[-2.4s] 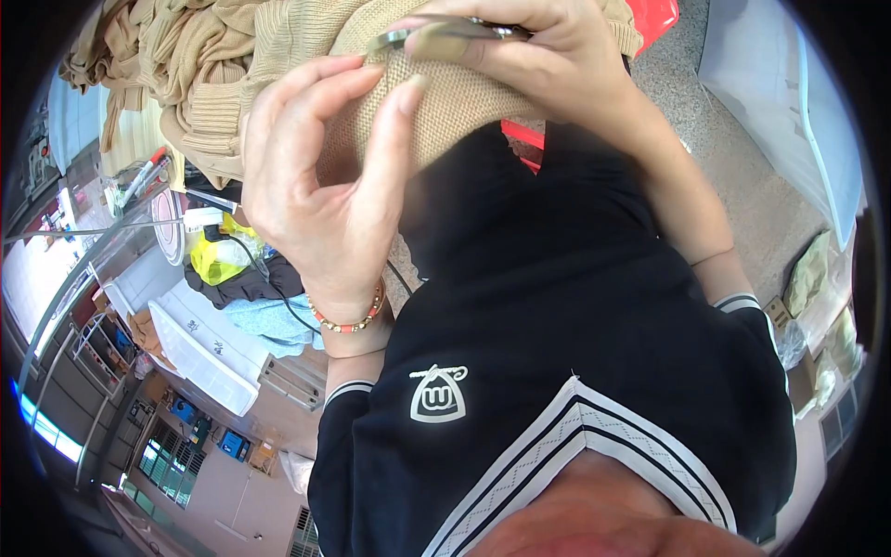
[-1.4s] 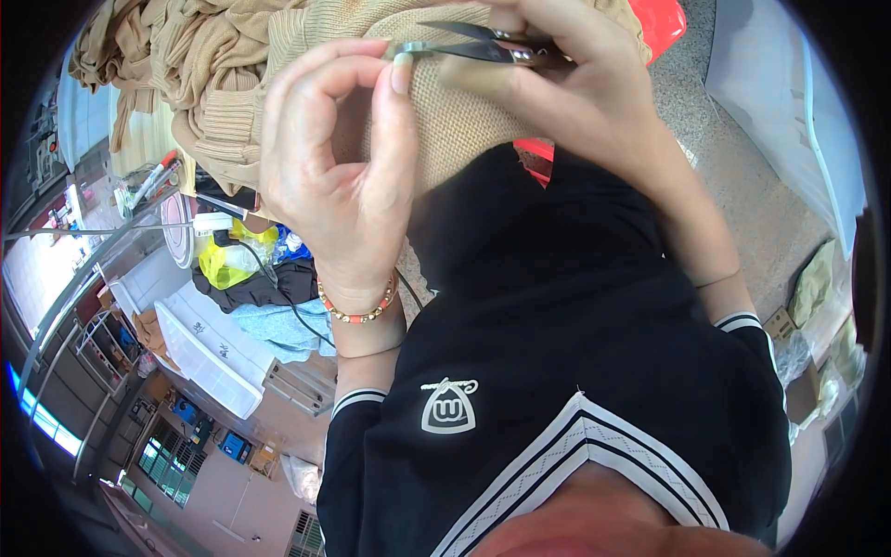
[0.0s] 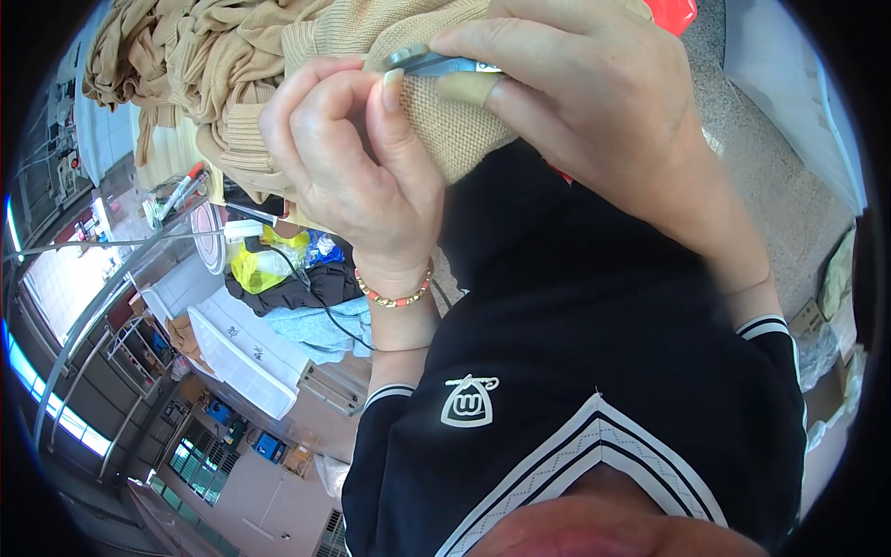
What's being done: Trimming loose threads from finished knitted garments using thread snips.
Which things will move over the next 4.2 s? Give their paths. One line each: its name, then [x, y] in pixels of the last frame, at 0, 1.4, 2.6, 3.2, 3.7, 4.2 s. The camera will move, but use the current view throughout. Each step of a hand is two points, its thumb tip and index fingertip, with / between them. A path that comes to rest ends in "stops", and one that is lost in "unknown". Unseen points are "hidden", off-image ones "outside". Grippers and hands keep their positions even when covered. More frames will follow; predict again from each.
metal thread snips: [466, 64] [657, 31] [515, 42] [488, 15] [476, 48] [438, 51]
tan knitted cardigan with buttons: [448, 91] [448, 105] [460, 109] [465, 101] [453, 108] [442, 109]
left hand: [389, 69]/[367, 76] [350, 116]/[355, 86] [408, 73]/[392, 72] [390, 64]/[388, 64] [377, 57]/[378, 51] [379, 55]/[379, 52]
right hand: [499, 73]/[457, 28] [615, 38]/outside [459, 80]/[415, 54] [434, 64]/[398, 38] [493, 70]/[451, 7] [482, 52]/[426, 7]

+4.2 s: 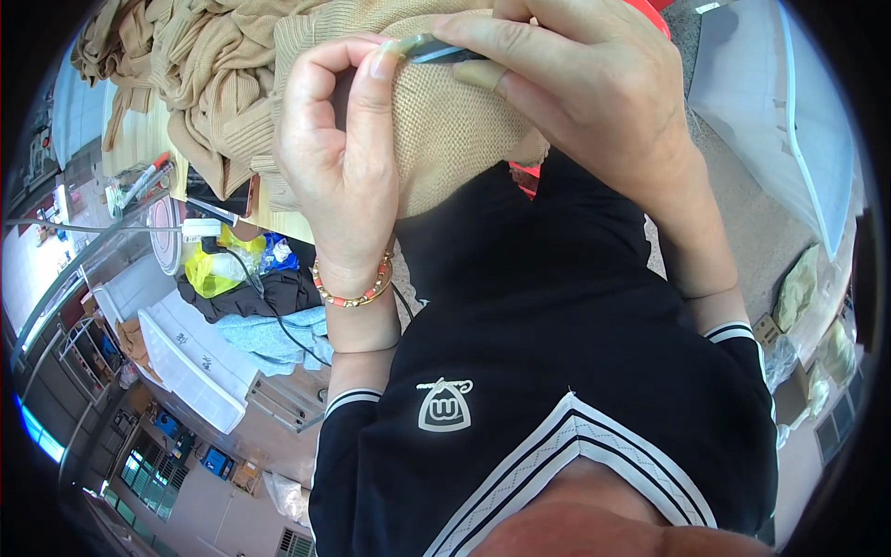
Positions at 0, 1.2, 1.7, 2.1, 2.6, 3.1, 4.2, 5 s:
metal thread snips: [457, 52] [541, 51] [713, 88] [561, 81] [466, 128] [486, 129] [450, 81] [460, 55]
tan knitted cardigan with buttons: [443, 109] [406, 117] [438, 132] [442, 138] [424, 153] [420, 150] [410, 150] [433, 108]
left hand: [386, 51]/[385, 49] [265, 136]/[295, 122] [305, 205]/[304, 151] [348, 149]/[342, 116] [353, 149]/[342, 117] [382, 134]/[373, 101] [343, 115]/[343, 98] [350, 65]/[345, 57]
right hand: [494, 59]/[457, 9] [500, 100]/[489, 36] [641, 116]/[668, 75] [541, 130]/[529, 47] [488, 167]/[462, 91] [452, 166]/[424, 77] [433, 114]/[390, 84] [480, 84]/[428, 27]

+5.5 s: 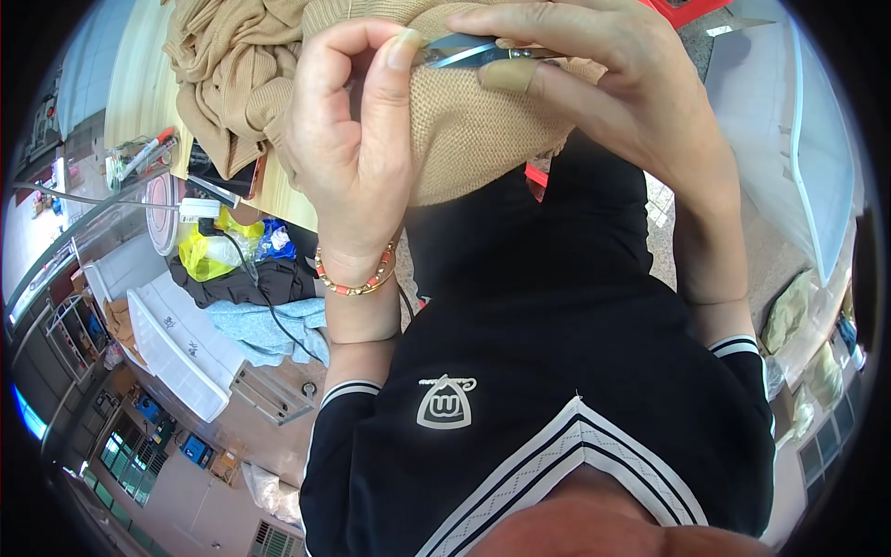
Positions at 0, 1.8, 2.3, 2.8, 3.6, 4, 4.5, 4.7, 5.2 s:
metal thread snips: [484, 52] [633, 76] [651, 77] [753, 40] [513, 88] [520, 80] [512, 76] stops
tan knitted cardigan with buttons: [466, 103] [457, 115] [506, 106] [520, 119] [448, 113] [459, 106] stops
left hand: [403, 41]/[395, 31] [341, 147]/[337, 105] [316, 128]/[322, 99] [346, 149]/[350, 90] [399, 103]/[402, 60] [402, 78]/[397, 56] [395, 67]/[382, 62] stops
right hand: [519, 82]/[460, 10] [580, 101]/[584, 67] [611, 125]/[627, 86] [743, 74]/[734, 49] [478, 89]/[438, 33] [482, 72]/[455, 44] [471, 71]/[450, 42] stops

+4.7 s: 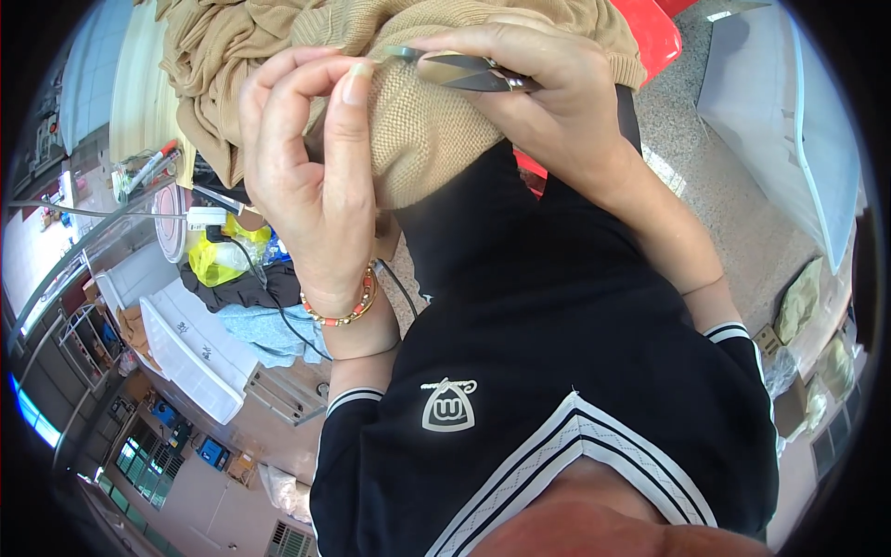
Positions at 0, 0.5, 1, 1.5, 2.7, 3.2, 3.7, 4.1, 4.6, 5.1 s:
metal thread snips: [490, 74] [486, 73] [489, 71] [489, 72] [460, 85] [445, 61] [422, 55] [400, 57] [453, 50] [505, 31]
tan knitted cardigan with buttons: [439, 106] [435, 108] [440, 109] [439, 107] [433, 114] [425, 111] [423, 109] [415, 116] [399, 117] [398, 120]
left hand: [361, 73]/[356, 69] [363, 76]/[359, 71] [403, 92]/[372, 60] [396, 86]/[373, 62] [373, 62]/[360, 58] [361, 72]/[353, 62] [355, 74]/[352, 66] [367, 75]/[356, 66] [276, 103]/[266, 91] [267, 150]/[274, 127]
right hand: [448, 74]/[425, 47] [447, 71]/[424, 47] [448, 74]/[424, 49] [447, 75]/[424, 47] [452, 72]/[439, 9] [470, 59]/[451, 10] [465, 46]/[447, 3] [449, 45]/[453, 14] [475, 55]/[437, 9] [478, 71]/[475, 3]

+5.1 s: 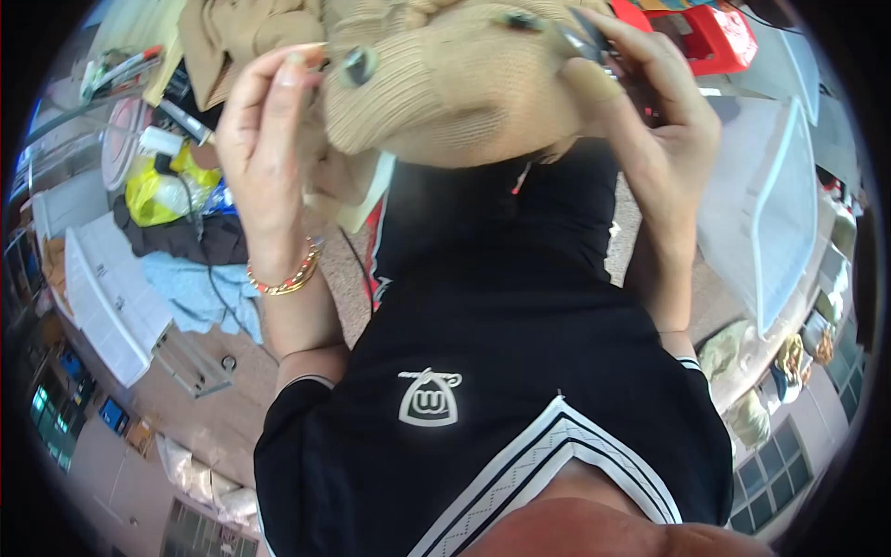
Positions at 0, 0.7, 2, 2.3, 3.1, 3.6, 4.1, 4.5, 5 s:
metal thread snips: [601, 53] [584, 52] [535, 83] [585, 87] [596, 113] [571, 104] [560, 57] [565, 17] [626, 34]
tan knitted cardigan with buttons: [459, 84] [503, 71] [522, 43] [500, 45] [488, 96] [490, 98] [489, 94] [514, 97] [519, 103]
left hand: [289, 63]/[304, 44] [481, 15]/[500, 14] [336, 84]/[345, 80] [327, 117]/[337, 67] [410, 82]/[393, 22] [426, 56]/[426, 26] [412, 44]/[416, 18] [433, 39]/[435, 18] [445, 53]/[432, 27]
right hand: [561, 72]/[586, 18] [576, 84]/[586, 22] [508, 115]/[522, 49] [546, 116]/[559, 63] [562, 150]/[579, 69] [560, 138]/[556, 54] [539, 86]/outside [508, 49]/[489, 27] [531, 34]/[530, 32]

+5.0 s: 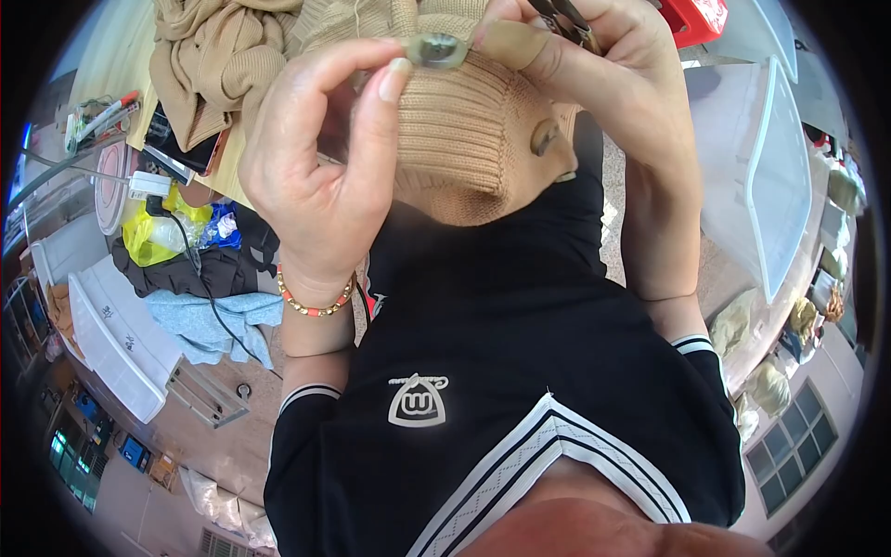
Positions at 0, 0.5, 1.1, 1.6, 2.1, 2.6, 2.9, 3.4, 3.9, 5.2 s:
metal thread snips: [564, 19] [515, 54] [522, 64] [502, 38] [511, 21] [500, 19] [490, 18] [482, 22] [458, 23] [580, 152]
tan knitted cardigan with buttons: [466, 111] [471, 131] [456, 117] [465, 105] [475, 99] [467, 101] [470, 96] [466, 100] [459, 102] [468, 104]
left hand: [388, 76]/[369, 54] [413, 83]/[411, 53] [397, 27]/[402, 6] [396, 16]/[396, 2] [396, 9]/outside [398, 4]/outside outside outside outside [378, 46]/outside
right hand: [468, 40]/[467, 38] [491, 79]/[444, 68] [516, 102]/[501, 26] [497, 69]/[483, 5] [533, 47]/[495, 1] [515, 40]/outside [511, 33]/outside [511, 28]/outside [509, 29]/outside [541, 148]/[546, 113]

